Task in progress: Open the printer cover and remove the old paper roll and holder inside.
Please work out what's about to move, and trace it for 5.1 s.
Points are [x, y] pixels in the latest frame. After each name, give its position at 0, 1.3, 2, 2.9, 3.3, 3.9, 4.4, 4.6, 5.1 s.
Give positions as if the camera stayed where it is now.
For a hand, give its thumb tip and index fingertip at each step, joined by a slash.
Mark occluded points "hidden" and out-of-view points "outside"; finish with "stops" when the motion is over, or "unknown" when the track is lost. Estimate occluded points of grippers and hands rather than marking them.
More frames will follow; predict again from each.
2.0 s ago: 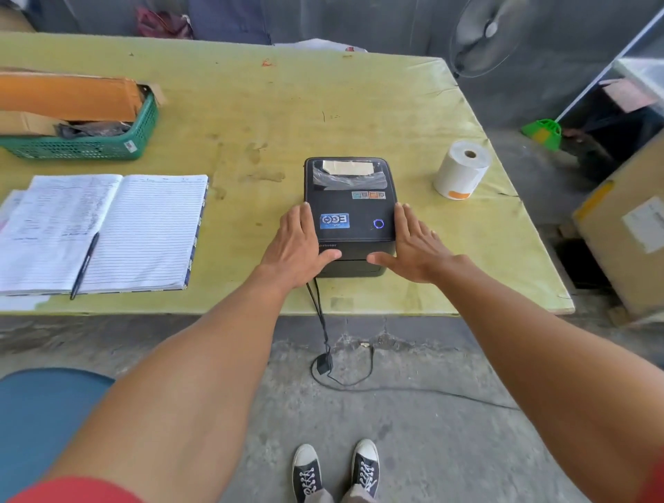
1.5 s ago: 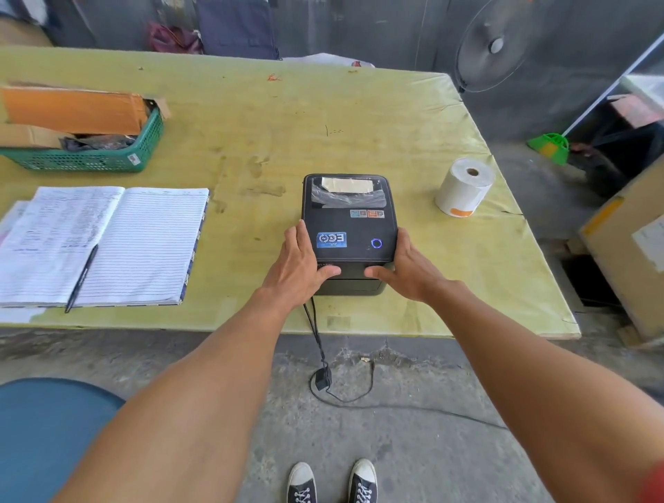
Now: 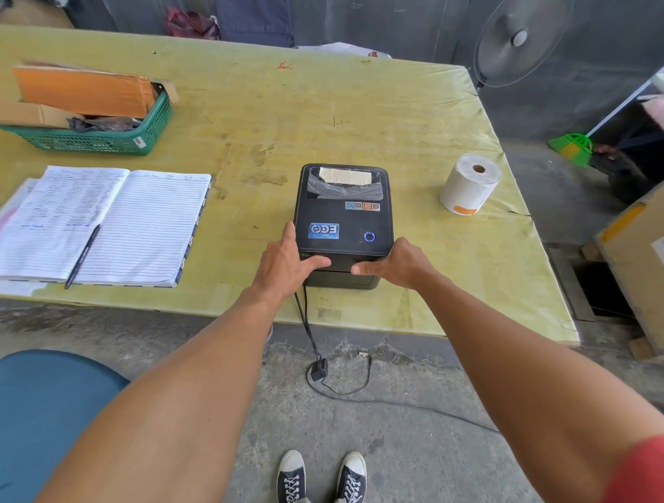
black label printer cover: [343, 212] [348, 162] [348, 135] [351, 122] stops
empty brown cardboard core: hidden [343, 206] [343, 206] [343, 206] [343, 206] [343, 206] [343, 207] [347, 196] [367, 171]
black roll holder spindle: hidden hidden hidden hidden hidden [343, 204] [344, 206] [347, 195] [367, 170]
flat black roll guide plate: hidden [371, 209] [371, 209] [371, 209] [371, 209] [372, 205] [371, 206] [375, 196] [400, 170]
flat black roll guide plate: hidden [316, 205] [316, 205] [316, 205] [316, 205] [315, 201] [316, 202] [318, 190] [333, 160]
left hand: [330, 258]/[290, 225] [328, 154]/[301, 172] [326, 113]/[307, 138] [325, 81]/[314, 120] [305, 94]/[306, 129] [315, 214]/[313, 188] [322, 212]/[317, 200] [325, 196]/[319, 193] [346, 157]/[345, 169]
right hand: [349, 267]/[377, 257] [361, 160]/[396, 194] [364, 113]/[394, 141] [374, 81]/[391, 88] [384, 116]/[388, 123] [374, 212]/[379, 192] [370, 216]/[373, 199] [376, 203]/[375, 194] [405, 171]/[398, 176]

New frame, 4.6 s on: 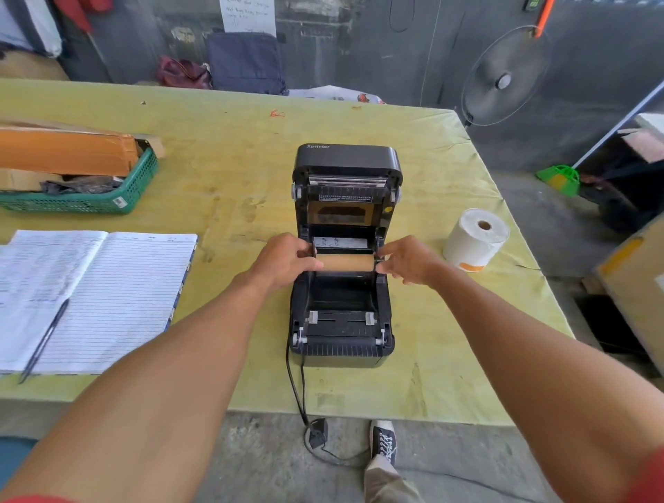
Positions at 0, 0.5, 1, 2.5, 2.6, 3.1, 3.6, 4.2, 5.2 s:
empty brown cardboard core: [345, 262] [369, 243] [425, 296] [456, 312] [458, 307] [462, 293] [449, 288] [441, 288] [474, 302]
black roll holder spindle: [345, 262] [369, 245] [428, 299] [487, 313] [490, 309] [496, 292] [506, 316] [477, 345] [477, 345]
flat black roll guide plate: [377, 261] [406, 246] [466, 309] [548, 350] stops
flat black roll guide plate: [314, 257] [331, 230] [386, 282] [418, 301] [420, 297] [425, 295] [415, 291] [405, 290] [419, 291]
left hand: [322, 265]/[315, 260] [345, 230]/[344, 239] [415, 283]/[400, 279] [447, 303]/[434, 302] [449, 300]/[436, 299] [449, 289]/[446, 287] [432, 282]/[432, 285] [427, 282]/[421, 282] [423, 301]/[429, 302]
right hand: [378, 269]/[376, 258] [412, 245]/[403, 248] [460, 295]/[452, 306] [491, 314]/[488, 322] [494, 310]/[491, 315] [495, 294]/[487, 298] [520, 289]/[513, 294] [484, 310]/[481, 312] [470, 282]/[472, 295]

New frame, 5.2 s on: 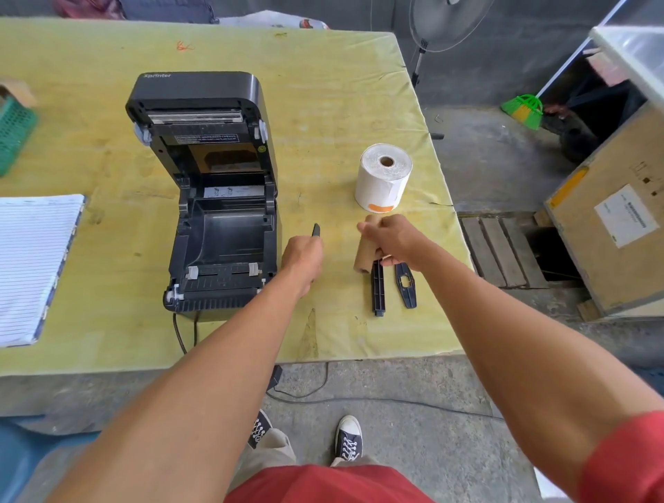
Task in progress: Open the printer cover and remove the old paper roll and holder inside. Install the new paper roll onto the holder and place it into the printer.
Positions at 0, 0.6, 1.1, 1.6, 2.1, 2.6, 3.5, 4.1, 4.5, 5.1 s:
empty brown cardboard core: [367, 244] [351, 275] stops
flat black roll guide plate: [315, 236] [319, 284] [320, 287] [315, 286] stops
white paper roll: [383, 178] [383, 178] [383, 178] [383, 178] [383, 178] [391, 174] [360, 179] [362, 187] [374, 185] [369, 193]
small orange sticker: [380, 208] [380, 208] [380, 208] [380, 208] [380, 208] [379, 208] [380, 166] [381, 160] [392, 157] [392, 163]
left hand: [315, 246]/[322, 247] [296, 276]/[309, 278] [300, 280]/[308, 282] [308, 229]/[311, 224] [367, 199]/[369, 176] [396, 187]/[382, 170] [353, 148]/[345, 176] [355, 157]/[347, 168] [369, 162]/[356, 166] [364, 173]/[355, 179]
right hand: [361, 223]/[368, 237] [345, 272]/[353, 256] [341, 272]/[355, 255] [377, 244]/[394, 235] [390, 230]/[412, 219] [386, 207]/[396, 195] [374, 152]/[377, 149] [372, 183]/[374, 152] [391, 156]/[398, 146] [396, 145]/[399, 154]

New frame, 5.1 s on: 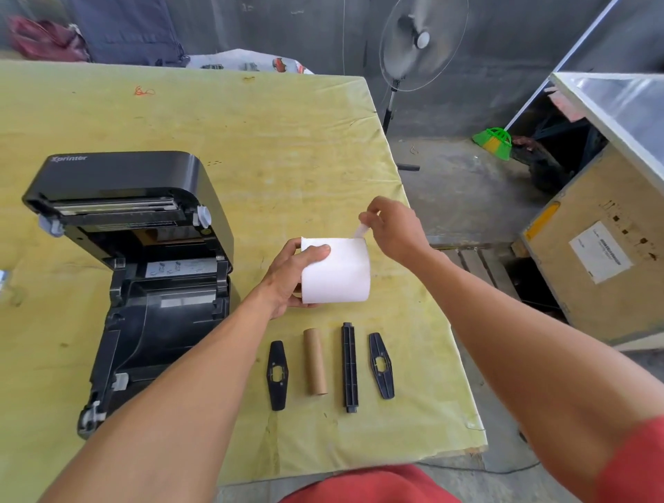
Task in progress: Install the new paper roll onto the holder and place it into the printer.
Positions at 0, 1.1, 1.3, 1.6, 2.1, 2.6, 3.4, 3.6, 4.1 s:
black roll holder spindle: [350, 367] [350, 367] [350, 367] [350, 367] [350, 367] [350, 367] [370, 291] [386, 264] [358, 271]
white paper roll: [335, 271] [320, 258] [315, 262] [300, 284] [312, 351] [305, 330] [297, 301] [301, 296] [297, 284]
small orange sticker: [361, 230] [362, 279] [364, 281] stops
left hand: [328, 249]/[320, 251] [312, 236]/[304, 239] [307, 240]/[299, 241] [290, 264]/[283, 257] [294, 348]/[292, 304] [287, 324]/[280, 294] [280, 295]/[276, 282] [284, 289]/[282, 278] [280, 275]/[285, 270]
right hand: [364, 213]/[368, 221] [363, 282]/[367, 291] [368, 267]/[367, 273] [327, 266]/[319, 271] [334, 350]/[332, 318] [355, 310]/[359, 320] [380, 271]/[391, 264] [404, 251]/[422, 247] [367, 265]/[387, 262]

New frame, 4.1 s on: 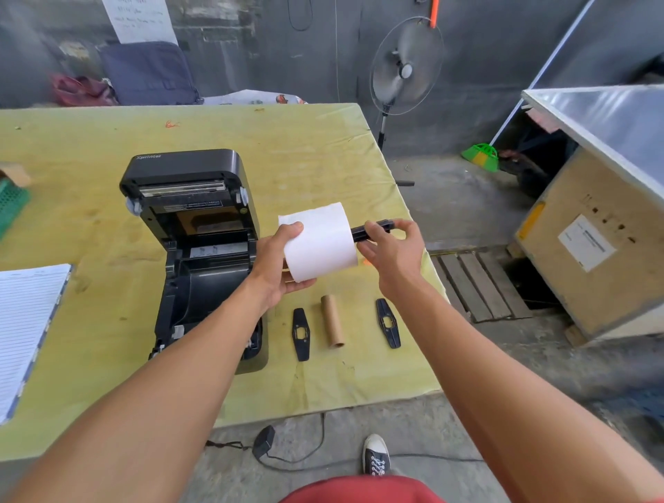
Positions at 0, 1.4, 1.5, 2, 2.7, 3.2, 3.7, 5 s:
black roll holder spindle: [363, 232] [358, 238] [359, 238] [355, 241] [359, 244] [362, 245] hidden [322, 242]
flat black roll guide plate: [387, 323] [388, 322] [386, 320] [355, 239] [341, 237] [357, 237] [375, 216] [391, 215]
white paper roll: [317, 242] [326, 245] [325, 243] [318, 247] [307, 245] [324, 245] [344, 239] [360, 238]
left hand: [305, 230]/[306, 235] [313, 233]/[313, 241] [314, 232]/[313, 240] [307, 235]/[306, 245] [294, 234]/[298, 240] [312, 233]/[314, 241] [333, 220]/[329, 236] [292, 335]/[298, 331]
right hand: [370, 225]/[386, 224] [380, 323]/[397, 310] [382, 321]/[394, 312] [365, 241]/[361, 249] [345, 245]/[343, 245] [362, 237]/[361, 243] [354, 214]/[359, 234] [372, 216]/[368, 229]

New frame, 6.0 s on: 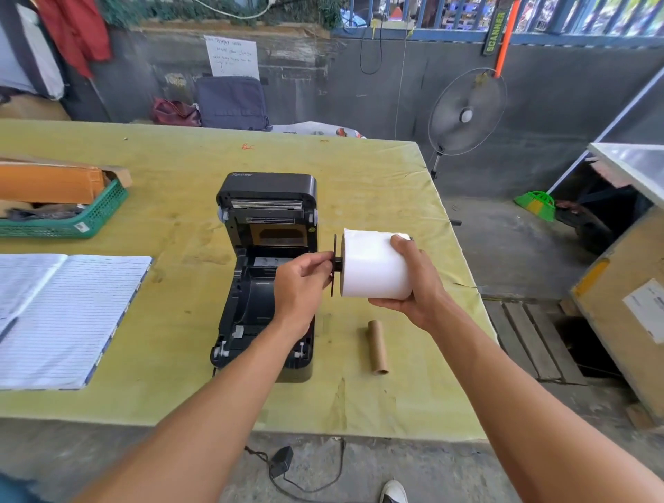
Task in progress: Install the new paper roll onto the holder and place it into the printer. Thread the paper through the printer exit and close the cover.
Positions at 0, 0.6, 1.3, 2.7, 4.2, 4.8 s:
black roll holder spindle: [338, 264] [287, 268] hidden hidden hidden hidden
flat black roll guide plate: [334, 265] [281, 267] [263, 257] hidden hidden hidden
white paper roll: [377, 264] [326, 268] [304, 275] [270, 266] [271, 289] [268, 290]
left hand: [325, 266]/[329, 252] [274, 269]/[277, 252] [280, 257]/[291, 268] [254, 254]/[258, 266] [258, 287]/[254, 287] [259, 302]/[255, 261]
right hand: [389, 242]/[387, 253] [336, 247]/[340, 255] [316, 246]/[333, 262] [280, 254]/[290, 266] [274, 288]/[296, 287] [273, 303]/[287, 265]

